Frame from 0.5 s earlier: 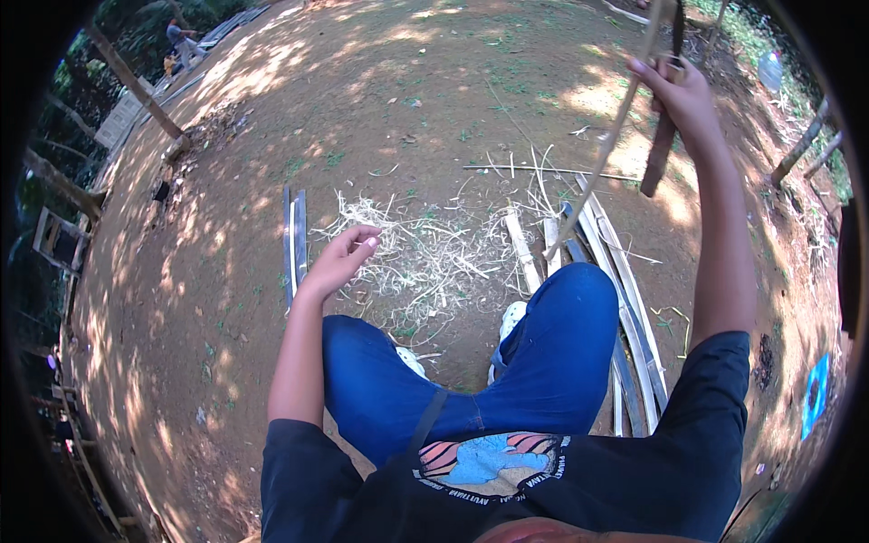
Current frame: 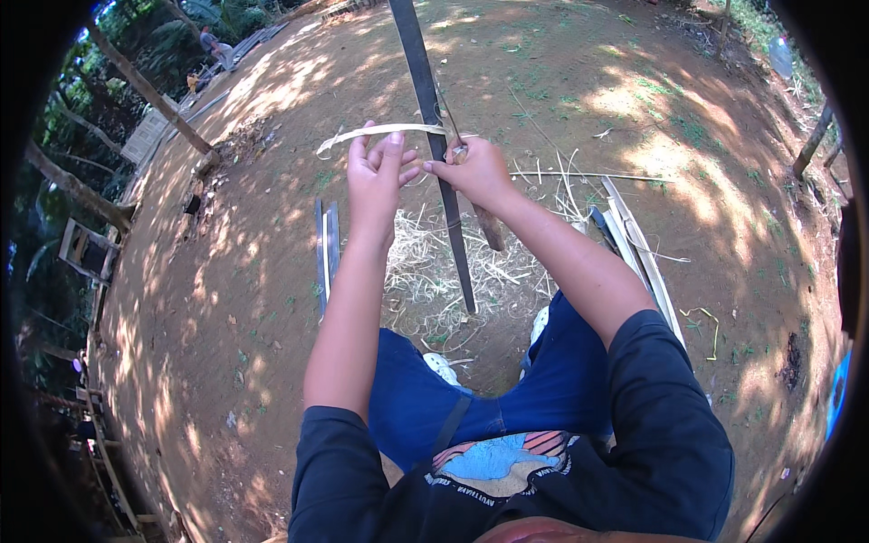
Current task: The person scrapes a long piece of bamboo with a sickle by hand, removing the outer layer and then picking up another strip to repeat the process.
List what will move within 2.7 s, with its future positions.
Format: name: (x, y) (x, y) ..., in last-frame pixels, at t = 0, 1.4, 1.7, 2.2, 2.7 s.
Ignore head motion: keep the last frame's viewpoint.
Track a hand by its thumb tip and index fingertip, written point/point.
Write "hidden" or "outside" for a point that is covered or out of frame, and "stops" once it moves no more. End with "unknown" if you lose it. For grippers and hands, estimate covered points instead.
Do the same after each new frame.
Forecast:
long bamboo strip with dark outer skin: (437, 143) (462, 180) (458, 173) (395, 171) (416, 174)
sickle with wooden handle: (462, 153) (487, 171) (481, 174) (482, 185) (459, 183)
left hand: (394, 135)/(381, 127) (422, 125)/(413, 144) (460, 146)/(447, 117) (399, 156)/(397, 126) (413, 158)/(416, 126)
right hand: (425, 167)/(450, 164) (447, 175)/(476, 176) (439, 181)/(470, 182) (449, 181)/(462, 192) (428, 183)/(431, 185)

